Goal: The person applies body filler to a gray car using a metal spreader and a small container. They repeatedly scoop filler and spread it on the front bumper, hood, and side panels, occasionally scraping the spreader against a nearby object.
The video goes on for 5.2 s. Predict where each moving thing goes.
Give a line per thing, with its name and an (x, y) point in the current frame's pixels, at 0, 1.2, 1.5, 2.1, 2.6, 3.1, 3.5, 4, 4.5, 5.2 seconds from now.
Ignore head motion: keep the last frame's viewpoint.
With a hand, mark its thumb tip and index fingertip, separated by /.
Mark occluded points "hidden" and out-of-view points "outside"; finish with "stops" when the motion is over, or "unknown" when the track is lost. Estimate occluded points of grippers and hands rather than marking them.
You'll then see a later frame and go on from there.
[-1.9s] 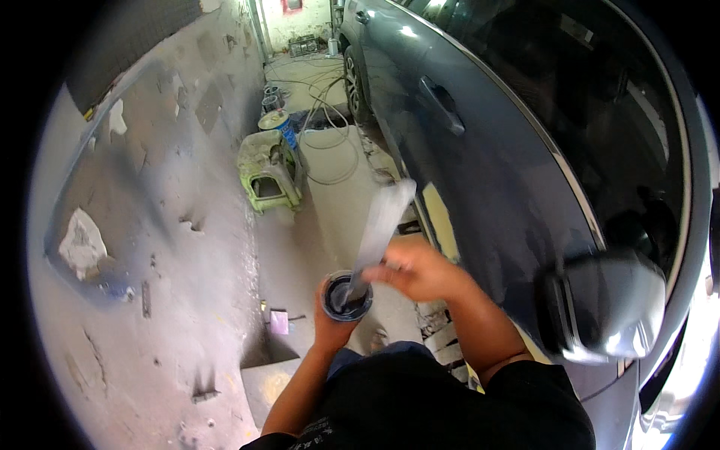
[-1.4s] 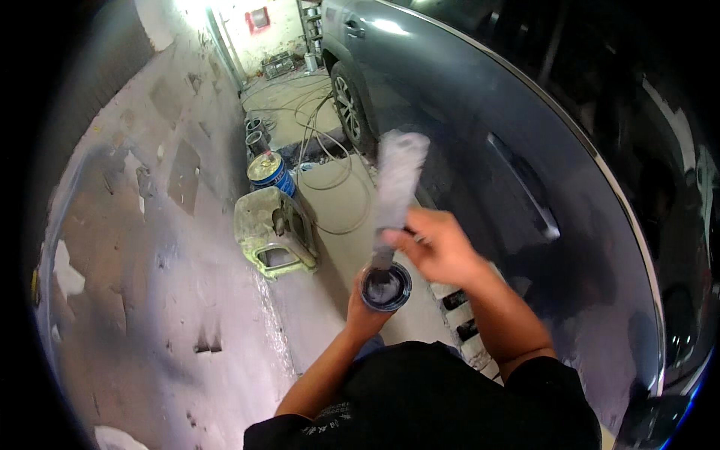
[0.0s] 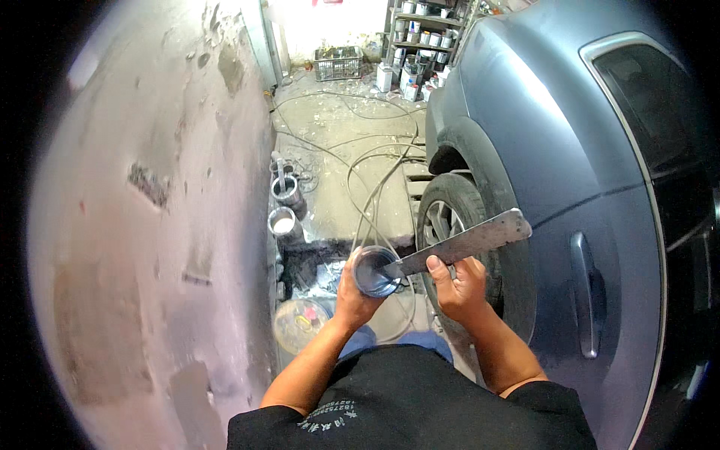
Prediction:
small clear cup of gray paint: (377, 272) (435, 65) (451, 54) (468, 40) (471, 40) (472, 40) (471, 40) (469, 38) (468, 39) (460, 38)
long flat metal spreader stick: (456, 247) (480, 36) (483, 39) (494, 39) (501, 47) (501, 46) (500, 44) (498, 43) (500, 43) (503, 39)
left hand: (391, 285)/(362, 249) (430, 72)/(439, 56) (445, 61)/(457, 44) (465, 45)/(472, 34) (469, 44)/(474, 33) (470, 44)/(475, 35) (468, 43)/(474, 34) (468, 41)/(472, 33) (467, 44)/(470, 34) (463, 48)/(463, 31)
right hand: (430, 258)/(434, 255) (466, 36)/(470, 38) (477, 37)/(479, 41) (503, 35)/(503, 39) (509, 45)/(508, 48) (508, 43)/(508, 46) (505, 41)/(508, 44) (506, 42)/(504, 47) (507, 42)/(510, 47) (495, 34)/(499, 38)

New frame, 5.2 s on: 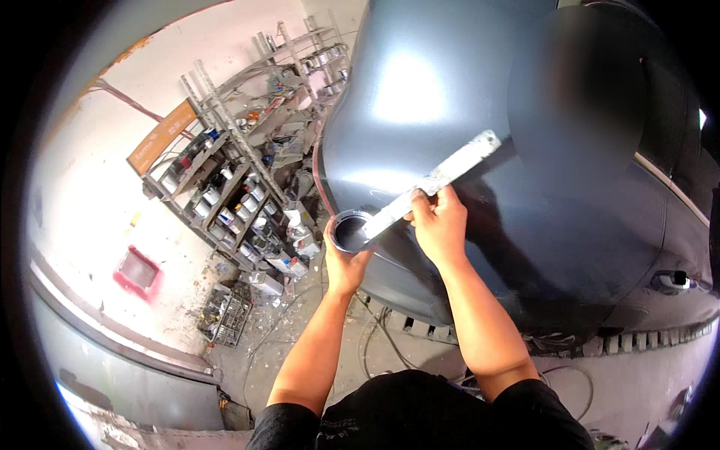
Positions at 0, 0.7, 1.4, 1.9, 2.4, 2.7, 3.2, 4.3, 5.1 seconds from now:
small clear cup of gray paint: (352, 233) (346, 218) (347, 220) (353, 225) (348, 214) (351, 210) (361, 206) (468, 368) (590, 436)
long flat metal spreader stick: (430, 186) (434, 175) (428, 178) (406, 182) (410, 199) (421, 191) (432, 188) (517, 369) (628, 448)
left hand: (374, 242)/(338, 217) (368, 223)/(335, 209) (370, 226)/(338, 210) (367, 240)/(330, 209) (362, 227)/(332, 199) (365, 222)/(336, 196) (374, 219)/(345, 194) (464, 390)/(482, 343) (578, 448)/(607, 422)
right hand: (414, 192)/(419, 188) (441, 170)/(442, 166) (434, 173)/(436, 169) (394, 189)/(397, 189) (429, 191)/(431, 188) (442, 189)/(446, 189) (455, 189)/(456, 186) (489, 385)/(500, 386) (621, 444)/(621, 447)

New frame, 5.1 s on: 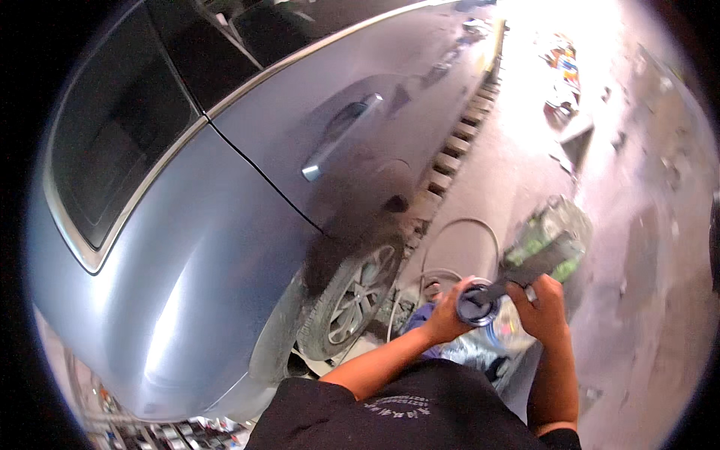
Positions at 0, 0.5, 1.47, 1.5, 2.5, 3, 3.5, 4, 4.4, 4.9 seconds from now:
small clear cup of gray paint: (477, 304) (446, 170) (294, 209) (293, 209) (287, 211) (358, 179) (485, 119) (521, 90) (531, 73) (546, 62)
long flat metal spreader stick: (526, 272) (472, 103) (313, 120) (312, 121) (310, 126) (392, 72) (479, 56) (528, 57) (544, 46) (558, 41)
left hand: (484, 320)/(474, 277) (461, 187)/(429, 150) (313, 197)/(267, 227) (312, 196)/(265, 226) (307, 198)/(261, 225) (383, 177)/(326, 180) (500, 127)/(472, 106) (529, 98)/(518, 80) (535, 81)/(528, 65) (550, 68)/(543, 55)
right hand: (507, 287)/(515, 284) (469, 118)/(467, 113) (323, 85)/(317, 89) (323, 87)/(318, 90) (329, 93)/(320, 95) (395, 69)/(389, 69) (493, 67)/(492, 63) (529, 63)/(531, 60) (541, 49)/(542, 48) (557, 43)/(558, 43)

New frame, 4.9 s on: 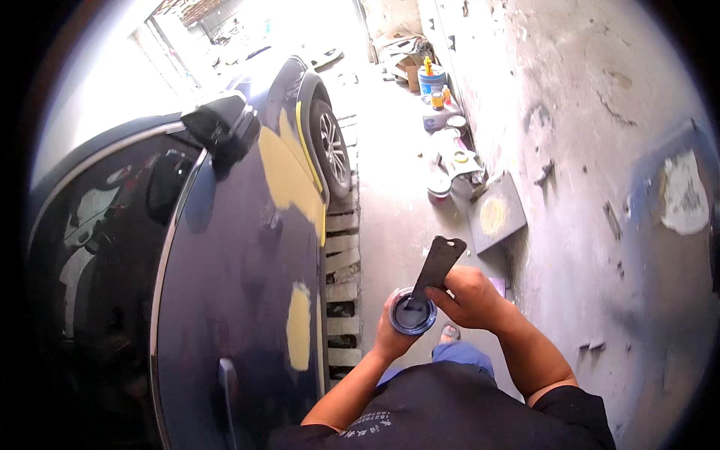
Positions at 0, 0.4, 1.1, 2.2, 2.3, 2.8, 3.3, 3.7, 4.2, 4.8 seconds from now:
small clear cup of gray paint: (413, 313) (404, 199) (344, 99) (303, 83) (301, 82) (287, 76) (288, 75) (289, 77) (316, 65) (342, 47)
long flat metal spreader stick: (434, 271) (416, 143) (350, 55) (303, 49) (301, 51) (290, 65) (289, 68) (290, 67) (319, 35) (341, 24)
left hand: (427, 322)/(399, 290) (420, 210)/(391, 181) (355, 102)/(331, 93) (314, 82)/(292, 84) (311, 81)/(289, 83) (295, 74)/(277, 77) (295, 73)/(278, 78) (298, 75)/(279, 79) (326, 66)/(305, 65) (347, 49)/(334, 44)
right hand: (430, 293)/(435, 285) (416, 158)/(417, 150) (350, 61)/(351, 59) (304, 50)/(303, 51) (302, 48)/(300, 50) (293, 54)/(296, 55) (292, 57)/(295, 57) (293, 55)/(295, 55) (320, 37)/(318, 38) (341, 28)/(340, 26)

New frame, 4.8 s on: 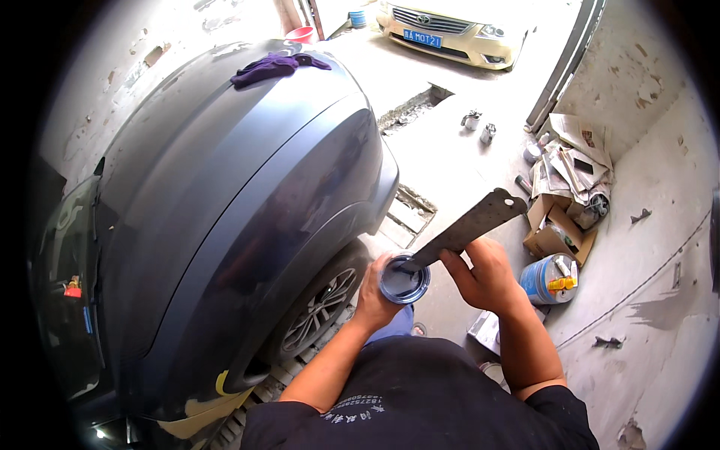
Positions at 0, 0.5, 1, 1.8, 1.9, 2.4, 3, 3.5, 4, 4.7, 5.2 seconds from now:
small clear cup of gray paint: (404, 279) (410, 178) (382, 149) (366, 144) (366, 143) (369, 142) (397, 125) (382, 116) (377, 116) (379, 113) (388, 112)
long flat metal spreader stick: (461, 233) (455, 113) (413, 94) (385, 107) (385, 108) (390, 93) (390, 63) (369, 77) (356, 84) (354, 80) (371, 55)
left hand: (413, 290)/(393, 253) (421, 189)/(396, 156) (401, 152)/(358, 145) (383, 141)/(344, 146) (383, 141)/(344, 147) (385, 141)/(347, 141) (409, 129)/(378, 125) (392, 114)/(367, 122) (388, 111)/(362, 125) (390, 106)/(365, 123) (398, 108)/(373, 115)
right hand: (444, 258)/(446, 248) (444, 128)/(445, 124) (424, 77)/(421, 79) (401, 88)/(404, 89) (402, 89)/(404, 91) (405, 74)/(407, 76) (394, 67)/(390, 70) (370, 62)/(369, 65) (358, 66)/(358, 69) (355, 62)/(352, 65) (371, 42)/(363, 44)

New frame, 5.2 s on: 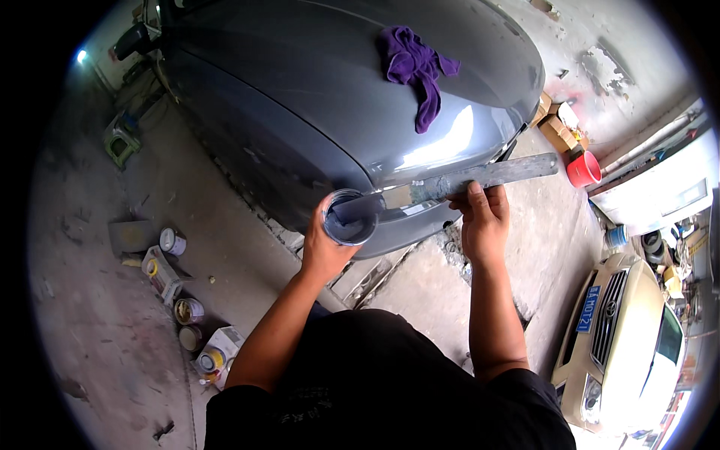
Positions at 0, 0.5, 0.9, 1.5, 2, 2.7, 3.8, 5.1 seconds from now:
small clear cup of gray paint: (349, 218) (348, 230) (352, 233) (373, 237) (378, 212) (370, 206) (416, 326) (505, 344)
long flat metal spreader stick: (447, 186) (426, 204) (455, 197) (438, 186) (443, 159) (428, 160) (472, 309) (525, 291)
left hand: (364, 235)/(333, 195) (362, 250)/(327, 203) (364, 253)/(334, 205) (383, 249)/(352, 215) (394, 220)/(352, 203) (387, 215)/(342, 199) (415, 337)/(413, 305) (495, 353)/(518, 334)
right hand: (475, 183)/(471, 171) (469, 198)/(466, 196) (461, 201)/(458, 192) (448, 181)/(443, 182) (469, 147)/(468, 150) (457, 150)/(460, 154) (463, 319)/(465, 314) (476, 376)/(473, 376)

